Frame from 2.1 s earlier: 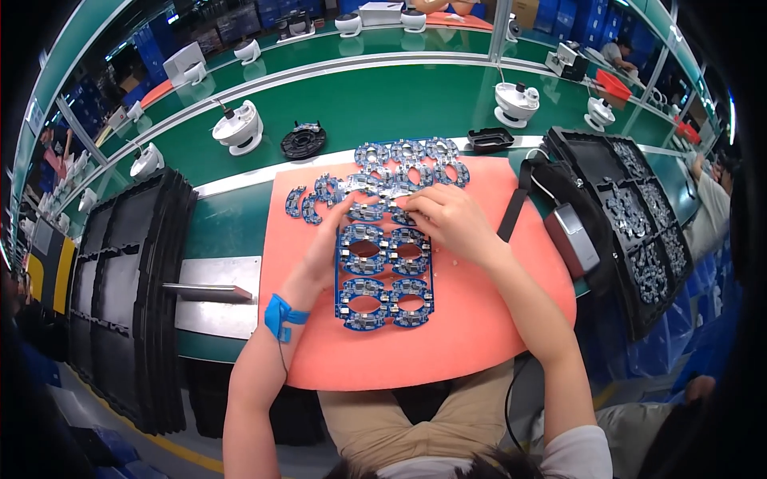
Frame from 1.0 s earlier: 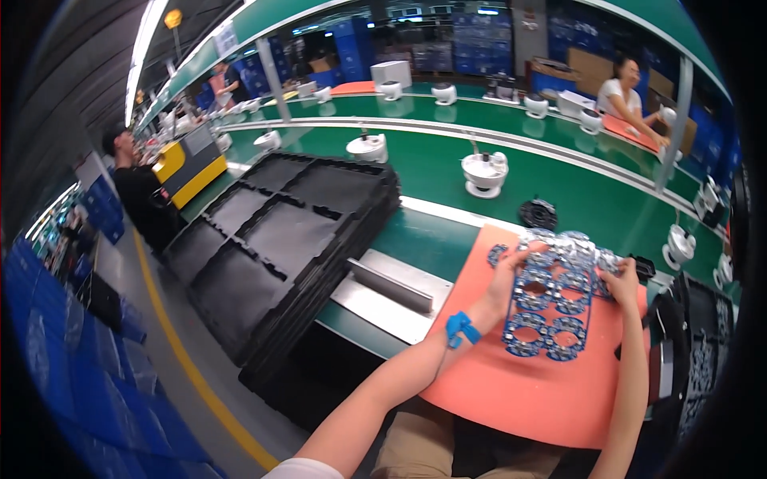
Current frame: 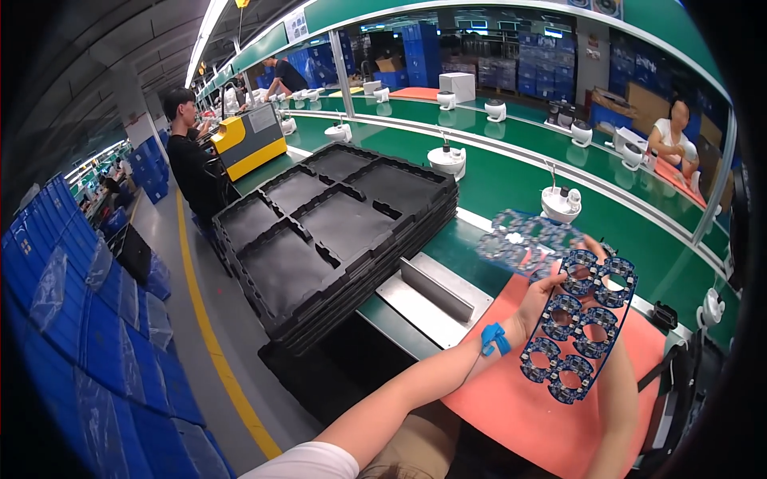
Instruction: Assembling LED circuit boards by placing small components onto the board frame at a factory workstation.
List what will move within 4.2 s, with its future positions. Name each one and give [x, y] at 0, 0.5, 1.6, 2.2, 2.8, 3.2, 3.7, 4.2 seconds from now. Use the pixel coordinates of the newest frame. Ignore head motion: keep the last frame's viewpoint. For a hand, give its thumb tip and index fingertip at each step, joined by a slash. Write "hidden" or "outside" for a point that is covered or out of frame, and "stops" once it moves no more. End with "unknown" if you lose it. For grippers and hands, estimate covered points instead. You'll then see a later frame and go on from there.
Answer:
blue six-ring circuit board panel: [579, 326] [546, 325] [545, 317] [536, 308] [534, 308] [533, 308] [544, 314] [542, 312]
blue six-ring circuit board panel: [533, 245] [477, 253] stops
left hand: [561, 275]/[583, 276] [526, 274]/[535, 269] [533, 277]/[552, 279] [527, 272]/[541, 274] [526, 274]/[539, 277] [522, 273]/[537, 277] [537, 281]/[549, 281] [532, 277]/[540, 279]
right hand: [581, 248]/[579, 237] [565, 280]/[553, 276] [564, 326]/[564, 311] [561, 315]/[562, 313] stops

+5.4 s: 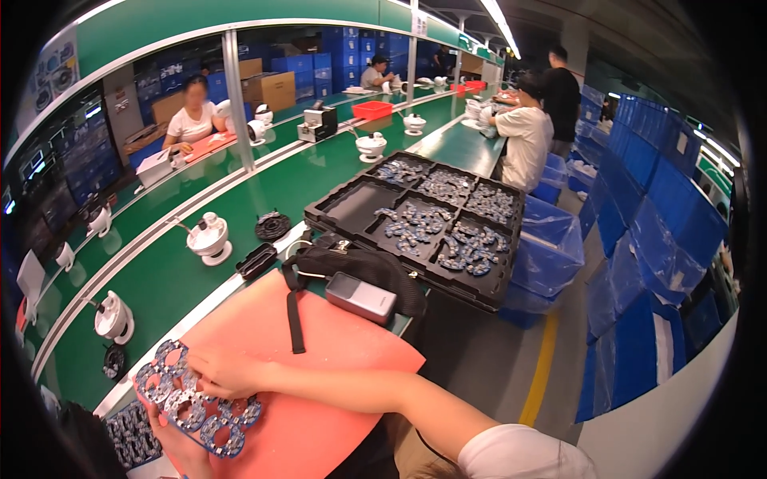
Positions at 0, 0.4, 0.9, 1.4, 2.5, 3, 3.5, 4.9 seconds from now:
blue six-ring circuit board panel: [198, 401] [189, 403] [192, 389] [187, 378] [200, 393] [208, 393] [210, 393] [216, 389]
left hand: [150, 399]/[163, 375] [148, 407]/[153, 383] [157, 397]/[160, 372] [147, 386]/[149, 360] [154, 393]/[166, 365] [161, 391]/[172, 365] [163, 390]/[177, 366] [168, 386]/[189, 365]
right hand: [205, 385]/[201, 375] [200, 367]/[197, 360] [217, 349]/[217, 344] [262, 341]/[259, 336] [223, 360]/[210, 356] [219, 373]/[213, 366] [218, 385]/[207, 382] [222, 392]/[212, 390]

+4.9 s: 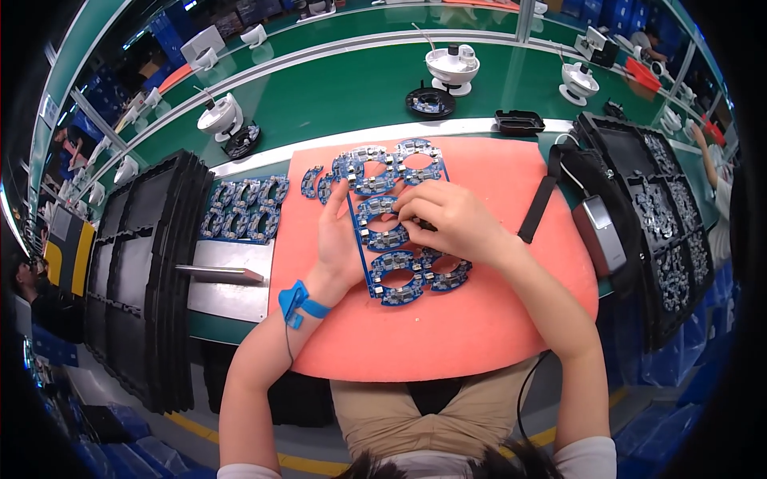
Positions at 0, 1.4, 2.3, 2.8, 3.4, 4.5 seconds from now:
blue six-ring circuit board panel: [404, 218] [408, 221] [383, 204] [382, 205] [382, 202] [372, 197]
left hand: [345, 181]/[392, 175] [354, 179]/[407, 180] [322, 175]/[361, 157] [323, 174]/[364, 154] [314, 161]/[368, 150] [308, 167]/[349, 151]
right hand: [411, 227]/[403, 218] [403, 234]/[399, 226] [396, 261]/[385, 254] [382, 261]/[382, 252] [384, 268]/[385, 256] [430, 237]/[421, 233]

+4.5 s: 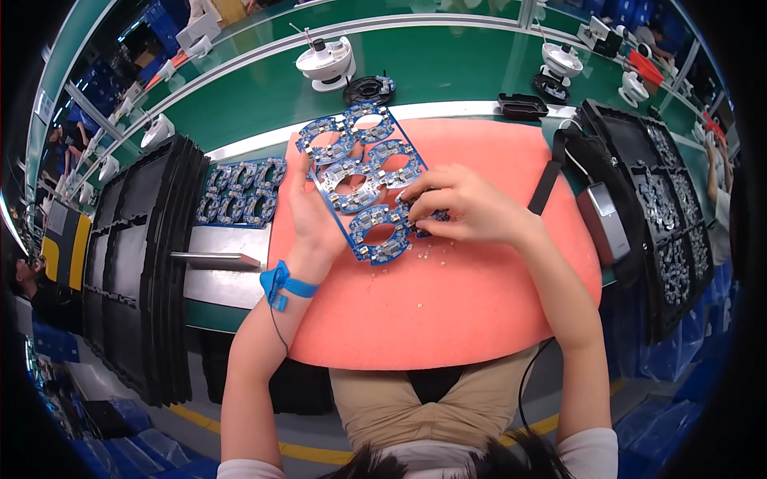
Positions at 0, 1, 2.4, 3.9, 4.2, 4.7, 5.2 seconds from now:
blue six-ring circuit board panel: [372, 178] [358, 174] [374, 187] [399, 207] [408, 211] [419, 231] [416, 231]
left hand: [306, 147]/[349, 131] [292, 153]/[337, 132] [305, 145]/[356, 134] [337, 164]/[382, 153] [343, 163]/[396, 161] [366, 176]/[407, 170] [366, 172]/[404, 162]
right hand: [432, 220]/[423, 216] [439, 198]/[434, 189] [437, 219]/[433, 210] [416, 208]/[417, 199] [431, 178]/[422, 160] [428, 183]/[432, 172] [432, 174]/[430, 163]

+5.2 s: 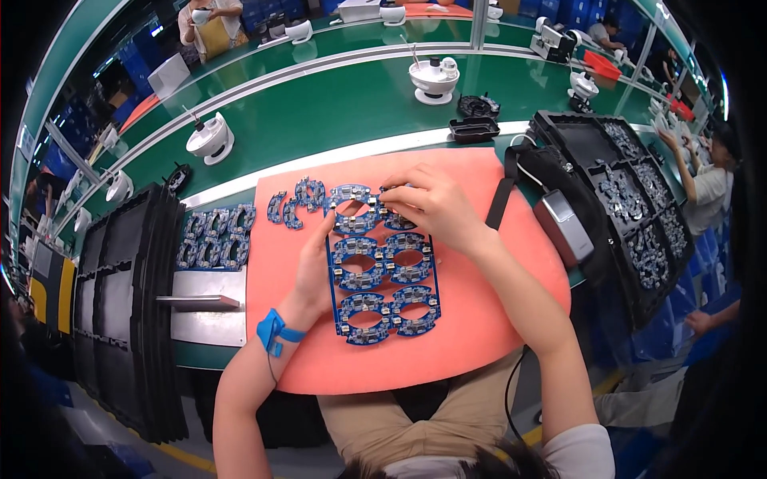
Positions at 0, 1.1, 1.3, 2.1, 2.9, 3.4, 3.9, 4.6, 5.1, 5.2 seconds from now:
blue six-ring circuit board panel: [382, 261] [392, 265] [392, 267] [396, 269] [399, 273] [396, 273] [393, 270] [391, 270] stops
left hand: [330, 211]/[365, 198] [340, 209]/[382, 204] [340, 208]/[385, 204] [339, 207]/[393, 213] [341, 212]/[390, 215] [338, 211]/[391, 219] [337, 211]/[389, 225] [337, 212]/[389, 230] [337, 212]/[384, 226] [334, 212]/[382, 224]
right hand: [392, 207]/[389, 196] [376, 205]/[377, 197] [373, 208]/[375, 202] [367, 212]/[364, 203] [368, 217]/[367, 208] [416, 202]/[410, 195] [397, 223]/[394, 215] [416, 213]/[416, 200] [413, 209]/[409, 198] [416, 203]/[413, 193]

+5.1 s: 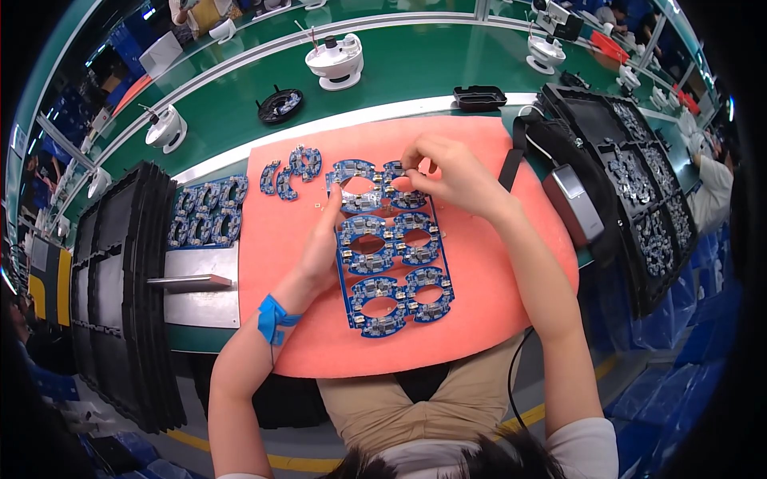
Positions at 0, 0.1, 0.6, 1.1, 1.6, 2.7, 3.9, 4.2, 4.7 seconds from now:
blue six-ring circuit board panel: [389, 243] [387, 242] [385, 238] [382, 236] [361, 211] [322, 164] [370, 143] [376, 122] [173, 237]
left hand: [334, 181]/[384, 196] [330, 181]/[382, 194] [325, 176]/[379, 191] [320, 175]/[376, 188] [290, 163]/[350, 150] [298, 174]/[350, 162] [328, 182]/[359, 192] [318, 169]/[342, 186] [397, 217]/[390, 201]
right hand: [415, 178]/[411, 166] [418, 172]/[416, 161] [426, 174]/[424, 165] [423, 180]/[421, 169] [421, 169]/[420, 159] [405, 196]/[382, 166] [447, 125]/[428, 121] [457, 105]/[442, 99] [174, 190]/[175, 185]

